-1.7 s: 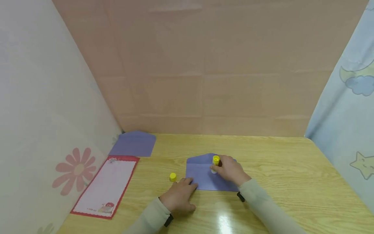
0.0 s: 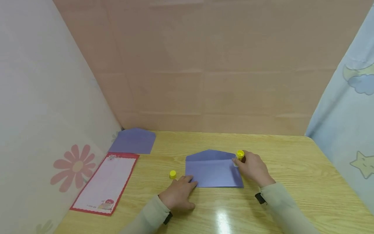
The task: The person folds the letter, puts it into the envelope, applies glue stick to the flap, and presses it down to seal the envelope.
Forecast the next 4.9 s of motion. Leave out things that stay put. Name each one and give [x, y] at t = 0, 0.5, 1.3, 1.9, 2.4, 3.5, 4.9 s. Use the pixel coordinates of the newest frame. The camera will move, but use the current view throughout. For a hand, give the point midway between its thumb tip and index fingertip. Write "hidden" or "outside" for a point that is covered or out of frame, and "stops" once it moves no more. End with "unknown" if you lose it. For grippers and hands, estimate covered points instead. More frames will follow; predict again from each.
yellow glue stick: [238, 158] [211, 159] [224, 162] [206, 162] [218, 162] [232, 160] [194, 161]
right hand: [240, 163] [212, 164] [225, 166] [208, 167] [220, 167] [234, 165] [195, 166]

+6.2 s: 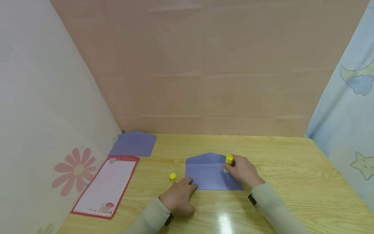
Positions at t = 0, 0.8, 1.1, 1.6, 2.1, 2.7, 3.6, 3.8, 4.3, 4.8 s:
yellow glue stick: [228, 163] [222, 164] [229, 163] [232, 158] [190, 164] [205, 164] [235, 161] [242, 159] [238, 160] [228, 170]
left hand: [199, 200] [199, 200] [199, 200] [200, 200] [200, 201] [200, 201] [200, 201] [199, 199] [180, 178] [176, 181]
right hand: [230, 169] [225, 170] [231, 169] [233, 163] [192, 168] [206, 170] [237, 166] [244, 163] [241, 161] [232, 172]

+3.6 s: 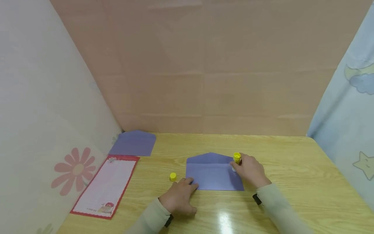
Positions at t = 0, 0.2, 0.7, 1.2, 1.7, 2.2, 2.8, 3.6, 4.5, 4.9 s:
yellow glue stick: [236, 161] [243, 158] [239, 160] [229, 169] [219, 175] [214, 180] [213, 184] [252, 161] [260, 162] [260, 162]
yellow glue stick cap: [173, 177] [173, 177] [174, 176] [173, 176] [191, 170] [197, 174] [202, 180] [252, 153] [262, 157] [262, 157]
left hand: [200, 201] [199, 199] [181, 178] [176, 181] [192, 173] [198, 177] [204, 183] [200, 177] [201, 180] [201, 185]
right hand: [238, 166] [245, 163] [242, 161] [233, 172] [221, 175] [215, 181] [214, 186] [254, 162] [262, 183] [235, 175]

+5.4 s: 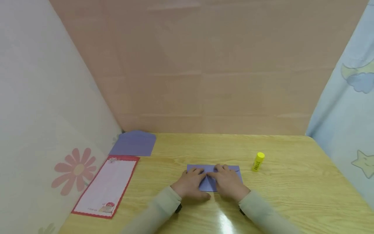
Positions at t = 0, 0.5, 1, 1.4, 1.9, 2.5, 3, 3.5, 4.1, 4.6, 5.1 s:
purple envelope: [213, 178] [215, 178] [214, 177] [214, 177] [214, 177] [214, 176] [212, 166] stops
left hand: [211, 186] [210, 186] [212, 189] [200, 185] [195, 181] [204, 203] [206, 200] [199, 188] [205, 173] stops
right hand: [217, 179] [235, 178] [224, 181] [233, 180] [240, 177] [229, 196] [226, 184] [223, 181] [216, 172] [216, 173] [223, 170]

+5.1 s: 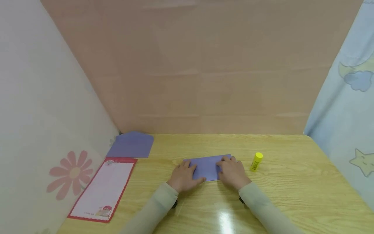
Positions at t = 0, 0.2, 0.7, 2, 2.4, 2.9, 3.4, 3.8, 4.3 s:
purple envelope: [209, 168] [209, 169] [208, 171] [209, 171] [209, 171] [209, 171] [208, 166] [208, 156] [209, 147]
left hand: [203, 174] [204, 174] [205, 176] [201, 175] [195, 168] [194, 196] [202, 214] [203, 216] [205, 221]
right hand: [222, 170] [224, 172] [216, 177] [229, 175] [230, 170] [219, 187] [213, 183] [212, 172] [212, 162]

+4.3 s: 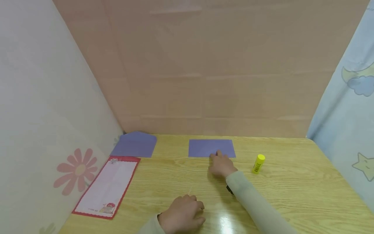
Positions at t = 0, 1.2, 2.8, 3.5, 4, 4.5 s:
red-bordered letter paper: [109, 186] [109, 186] [115, 183] [114, 185] [115, 185] [123, 181]
left hand: [206, 220] [194, 215] [110, 178] [106, 186] [106, 179] unknown
right hand: [214, 163] [218, 163] [226, 175] [227, 179] stops

